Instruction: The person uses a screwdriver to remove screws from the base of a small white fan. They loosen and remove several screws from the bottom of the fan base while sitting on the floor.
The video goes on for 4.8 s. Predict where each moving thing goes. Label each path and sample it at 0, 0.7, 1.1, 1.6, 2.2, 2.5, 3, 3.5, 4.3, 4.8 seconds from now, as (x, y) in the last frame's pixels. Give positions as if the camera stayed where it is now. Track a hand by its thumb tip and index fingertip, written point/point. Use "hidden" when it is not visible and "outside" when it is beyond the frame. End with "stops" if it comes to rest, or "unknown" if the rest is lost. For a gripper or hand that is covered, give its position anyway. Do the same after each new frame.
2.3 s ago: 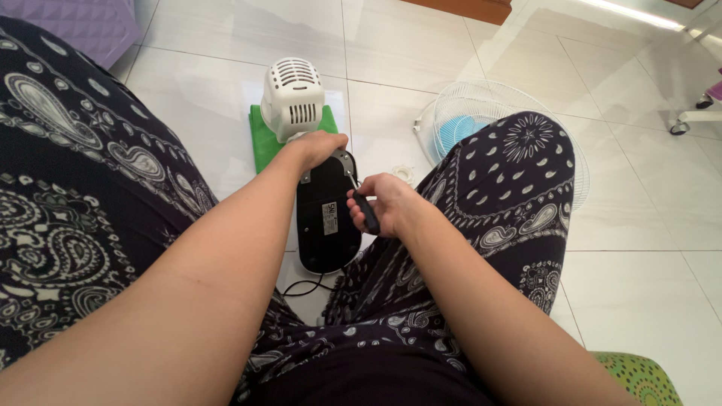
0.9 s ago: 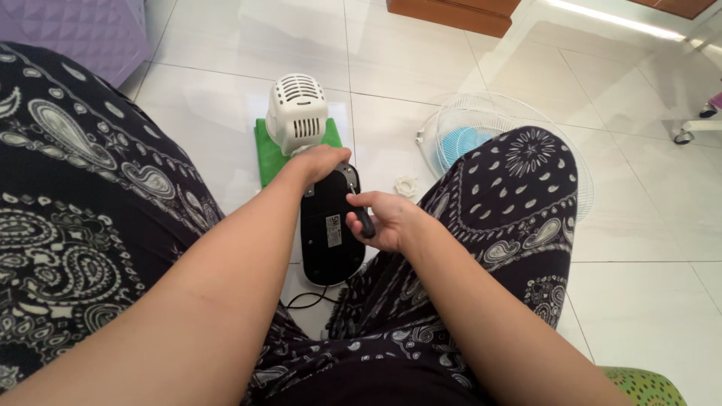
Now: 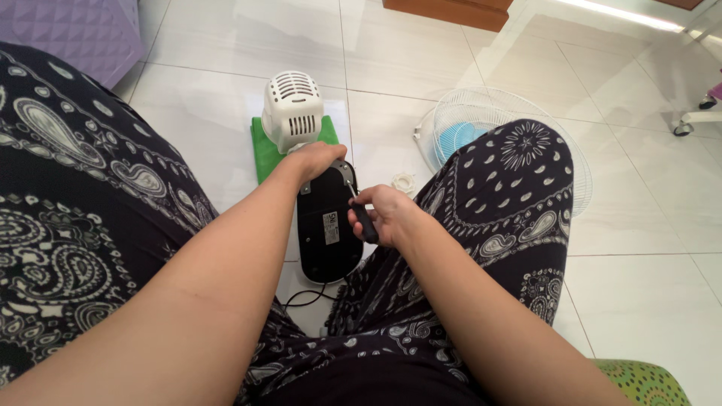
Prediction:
black-handled screwdriver: (360, 211) (363, 210) (360, 213) (362, 212) (360, 211) (363, 206) (394, 183) (473, 107) (390, 246) (380, 254)
left hand: (342, 154)/(335, 165) (341, 154)/(334, 165) (342, 154)/(335, 164) (341, 154)/(335, 164) (341, 155)/(335, 165) (341, 154)/(335, 165) (341, 154)/(335, 164) (339, 184)/(332, 155) (335, 187)/(332, 164) (332, 188)/(329, 167)
right hand: (355, 198)/(355, 205) (349, 197)/(351, 203) (352, 200)/(351, 199) (355, 202)/(354, 201) (353, 197)/(351, 200) (355, 193)/(359, 198) (394, 162)/(390, 163) (481, 77)/(468, 73) (365, 220)/(367, 229) (357, 225)/(360, 231)

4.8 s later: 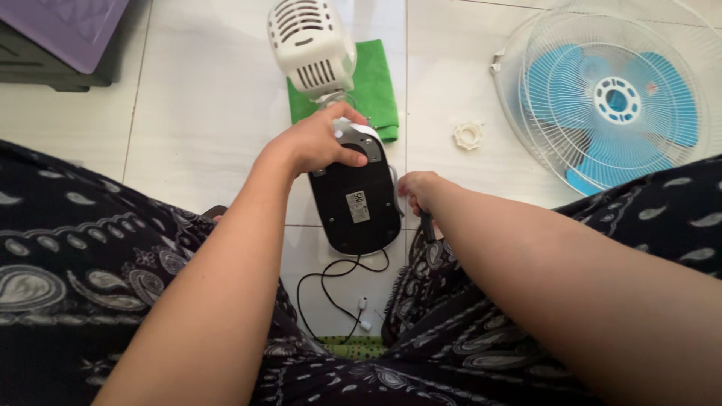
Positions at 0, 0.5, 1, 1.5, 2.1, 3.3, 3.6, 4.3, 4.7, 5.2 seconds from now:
black-handled screwdriver: (426, 222) (444, 204) (463, 186) (466, 190) (448, 166) (435, 173) (408, 187) (406, 206) (390, 193) (400, 178)
white fan body with black base: (337, 147) (346, 148) (350, 146) (352, 148) (349, 150) (340, 148) (341, 157) (339, 157) (343, 153) (345, 153)
left hand: (361, 165)/(359, 127) (371, 167)/(369, 127) (377, 166)/(373, 123) (376, 169)/(374, 126) (373, 167)/(373, 123) (352, 155)/(374, 108) (356, 141)/(382, 120) (380, 103)/(377, 120) (385, 103)/(381, 117) (388, 102)/(385, 118)
right hand: (400, 182)/(403, 191) (397, 173)/(408, 180) (478, 132)/(483, 135) (471, 153)/(480, 149) (460, 124)/(451, 130) (430, 161)/(406, 137) (400, 169)/(381, 156) (426, 186)/(402, 173) (392, 192)/(385, 192) (396, 173)/(396, 173)

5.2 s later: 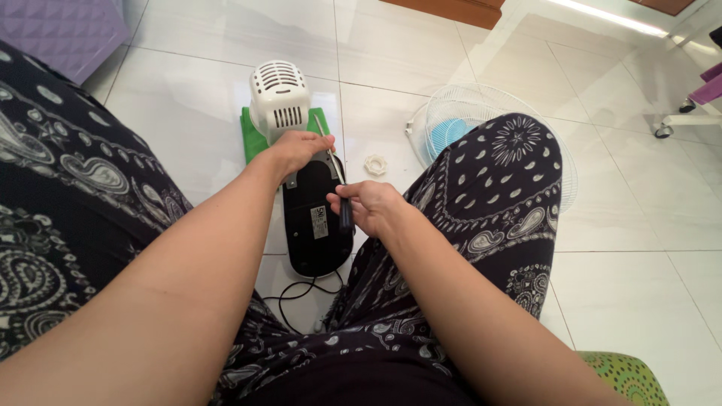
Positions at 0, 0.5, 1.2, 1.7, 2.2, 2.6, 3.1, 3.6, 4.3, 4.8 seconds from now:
black-handled screwdriver: (343, 194) (344, 190) (341, 177) (336, 164) (338, 169) (340, 171) (353, 185) (352, 188) (357, 177) (357, 172)
left hand: (333, 139)/(331, 153) (333, 138)/(331, 152) (335, 140)/(333, 154) (334, 141)/(333, 152) (331, 133)/(338, 148) (339, 144)/(337, 151) (331, 166)/(337, 152) stops
right hand: (340, 189)/(340, 192) (344, 185)/(343, 184) (336, 175)/(341, 181) (342, 163)/(333, 167) (339, 157)/(337, 156) (340, 160)/(338, 151) (355, 185)/(353, 177) (352, 185)/(350, 177) (357, 171)/(354, 181) (354, 169)/(351, 183)

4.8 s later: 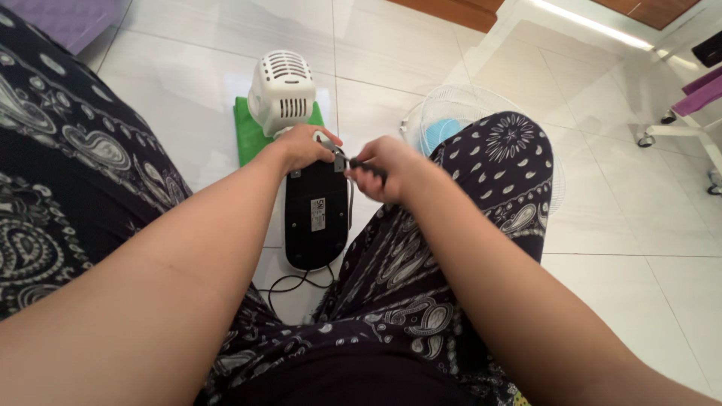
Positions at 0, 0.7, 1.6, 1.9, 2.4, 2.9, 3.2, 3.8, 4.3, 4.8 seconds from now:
right hand: (357, 161)/(353, 175) (361, 159)/(353, 167) (356, 168)/(351, 169) (354, 164)/(355, 176) (361, 174)/(365, 174) (358, 177)/(350, 171) (358, 161)/(354, 168) (353, 173)/(354, 164) (362, 176)/(359, 181) (356, 178)/(349, 175)

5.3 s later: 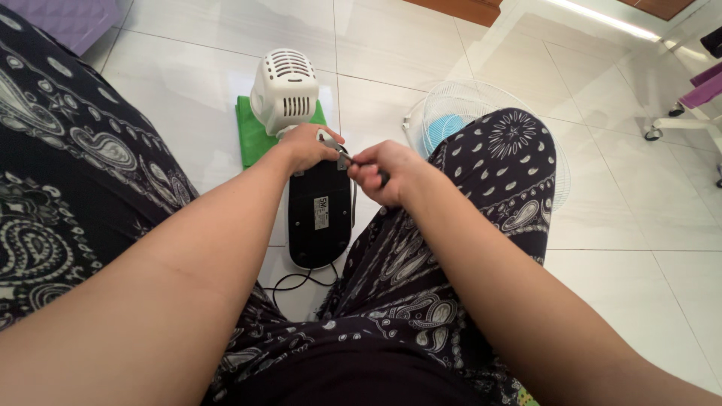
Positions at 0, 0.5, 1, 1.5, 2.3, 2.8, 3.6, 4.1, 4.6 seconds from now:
right hand: (356, 158)/(348, 163) (357, 151)/(349, 158) (354, 158)/(353, 166) (354, 170)/(351, 170) (363, 148)/(346, 164) (356, 166)/(352, 174) (366, 149)/(349, 158) (357, 159)/(353, 168) (361, 170)/(358, 177)

